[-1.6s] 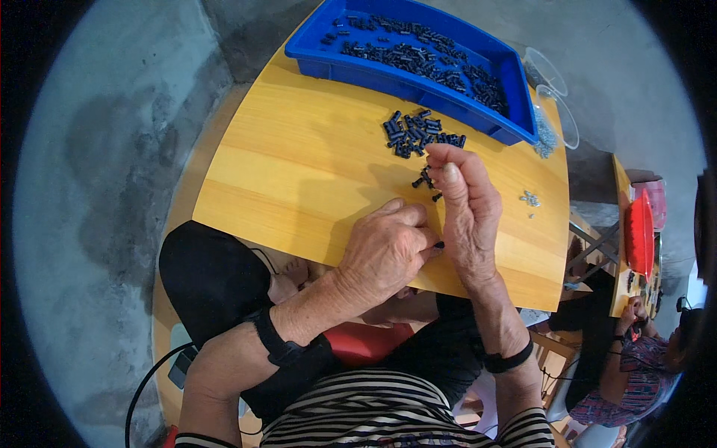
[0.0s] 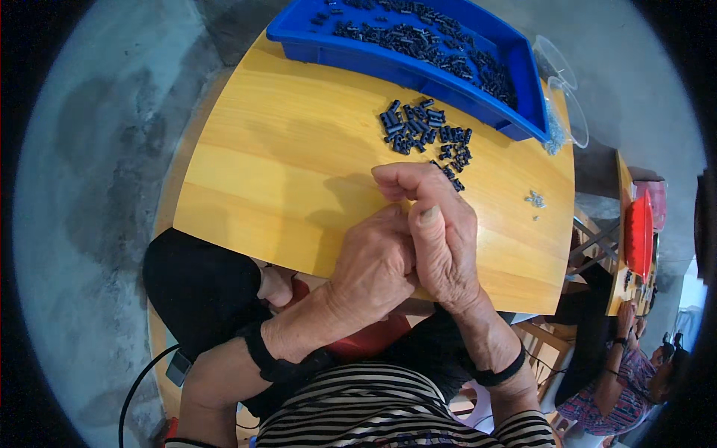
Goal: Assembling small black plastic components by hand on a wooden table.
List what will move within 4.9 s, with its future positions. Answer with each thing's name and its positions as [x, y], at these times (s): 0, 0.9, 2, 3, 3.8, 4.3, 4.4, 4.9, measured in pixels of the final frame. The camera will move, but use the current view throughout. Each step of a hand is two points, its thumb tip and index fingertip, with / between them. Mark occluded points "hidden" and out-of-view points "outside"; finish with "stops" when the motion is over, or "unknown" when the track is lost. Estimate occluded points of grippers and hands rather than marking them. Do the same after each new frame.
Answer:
left hand: [432, 265]/[430, 245] [433, 261]/[422, 235] [426, 252]/[418, 227] [398, 189]/[407, 174] [397, 191]/[396, 185] [397, 196]/[398, 188] [399, 196]/[402, 190] [401, 195]/[405, 191]
right hand: [422, 207]/[387, 176] [390, 231]/[371, 170] [401, 245]/[400, 185] [578, 248]/[585, 227] [548, 256]/[551, 246] [482, 248]/[489, 227] [480, 240]/[486, 219] [467, 191]/[468, 179]

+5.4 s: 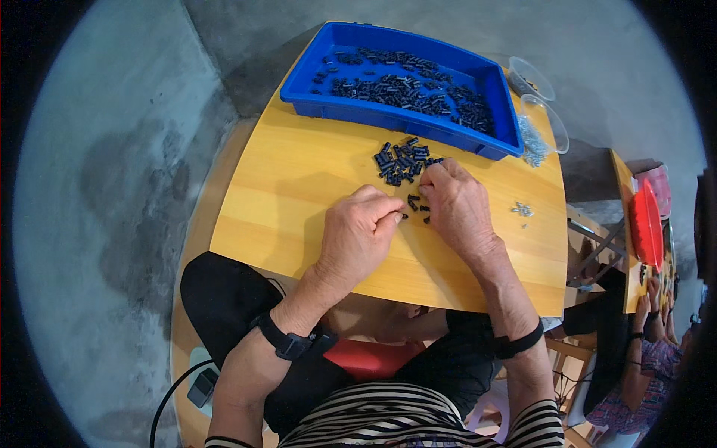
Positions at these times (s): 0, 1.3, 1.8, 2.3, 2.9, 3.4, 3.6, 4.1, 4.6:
black plastic barrel: [403, 216] [413, 262] [416, 264] [425, 269] [425, 266] [426, 263] [428, 265] [431, 268] [420, 285]
small metal spring: [524, 226] [524, 226] [504, 241] [477, 259] [440, 268] [433, 267] [432, 267] hidden hidden
left hand: [394, 214]/[397, 204] [410, 269]/[413, 260] [412, 267]/[417, 259] [420, 274]/[426, 264] [419, 261]/[424, 256] [420, 257]/[424, 250] [420, 258]/[424, 252] [422, 265]/[426, 260] [414, 289]/[417, 278]
right hand: [427, 189]/[431, 186] [470, 256]/[468, 247] [528, 231]/[530, 223] [483, 259]/[485, 259] [443, 268]/[441, 262] [438, 271]/[435, 262] [436, 270]/[435, 258] [440, 272]/[438, 261] [431, 286]/[427, 277]

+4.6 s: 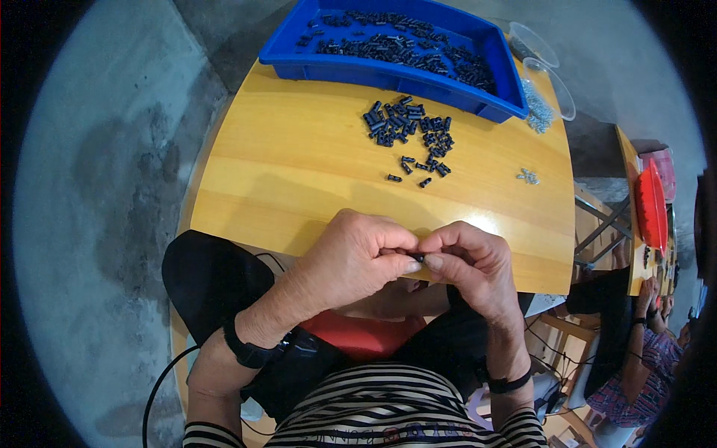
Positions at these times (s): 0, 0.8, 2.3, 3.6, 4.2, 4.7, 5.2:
black plastic barrel: [417, 258] [418, 258] [421, 261] [422, 249] [417, 241] [351, 190] [372, 209]
black plastic plunger: [393, 178] [393, 178] [393, 178] [393, 178] [393, 178] [393, 178] [400, 191]
left hand: [411, 262]/[414, 250] [411, 269]/[412, 260] [413, 271]/[417, 263] [415, 254]/[417, 245] [405, 243]/[407, 236] [344, 199]/[349, 187] [364, 217]/[370, 208]
right hand: [430, 258]/[425, 249] [430, 256]/[424, 246] [430, 254]/[422, 235] [425, 244]/[412, 222] [425, 240]/[414, 222] [423, 209]/[422, 193] [401, 181]/[404, 172]

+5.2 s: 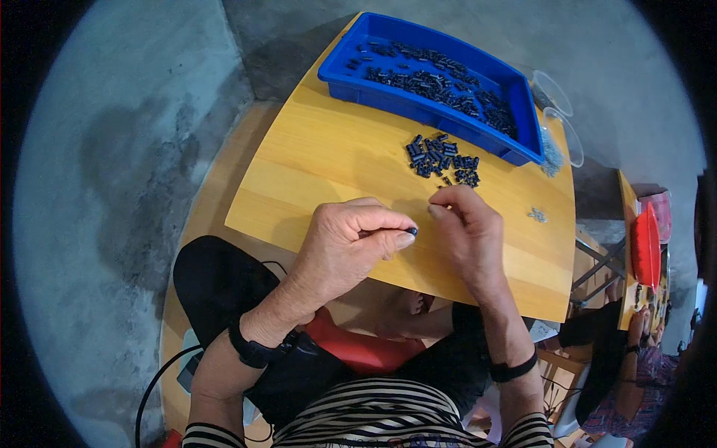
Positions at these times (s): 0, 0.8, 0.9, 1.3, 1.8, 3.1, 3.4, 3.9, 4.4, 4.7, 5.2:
black plastic barrel: [411, 231] [436, 248] [435, 247] [436, 248] [432, 246] [431, 237] [430, 240] [434, 252] [436, 247] [429, 243] [432, 249]
black plastic plunger: [435, 218] [446, 240] [445, 240] [442, 242] [436, 244] [434, 234] [433, 238] [437, 243] [438, 245] [432, 241] [435, 247]
left hand: [404, 237]/[409, 229] [430, 255]/[431, 248] [431, 254]/[432, 247] [432, 256]/[432, 250] [429, 254]/[430, 249] [426, 242]/[427, 238] [426, 250]/[426, 248] [426, 247]/[428, 253] [437, 259]/[429, 263] [430, 255]/[421, 263] [431, 261]/[418, 262]
right hand: [436, 209]/[439, 201] [455, 236]/[446, 227] [455, 236]/[445, 227] [447, 237]/[442, 228] [439, 240]/[447, 235] [428, 251]/[434, 230] [415, 263]/[431, 232] [415, 263]/[435, 235] [422, 259]/[437, 236] [420, 266]/[430, 237] [441, 247]/[434, 239]

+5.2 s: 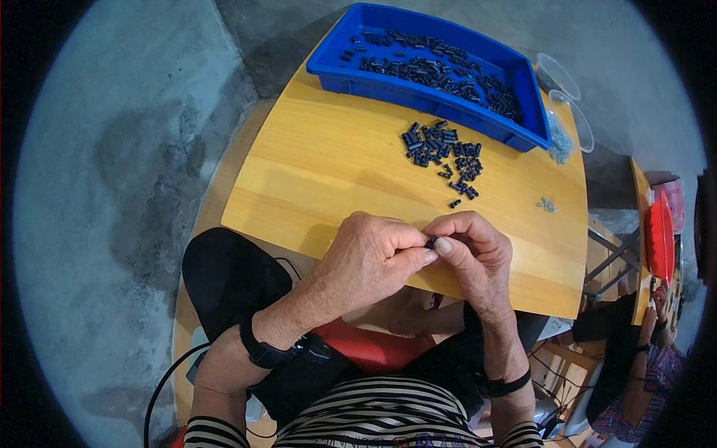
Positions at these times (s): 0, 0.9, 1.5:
black plastic barrel: [430, 243] [439, 254] [442, 254]
black plastic plunger: [434, 241] [442, 252] [444, 251]
left hand: [429, 256]/[417, 257] [438, 269]/[428, 272] [437, 265]/[432, 259]
right hand: [439, 241]/[432, 232] [444, 254]/[445, 243] [450, 242]/[445, 237]

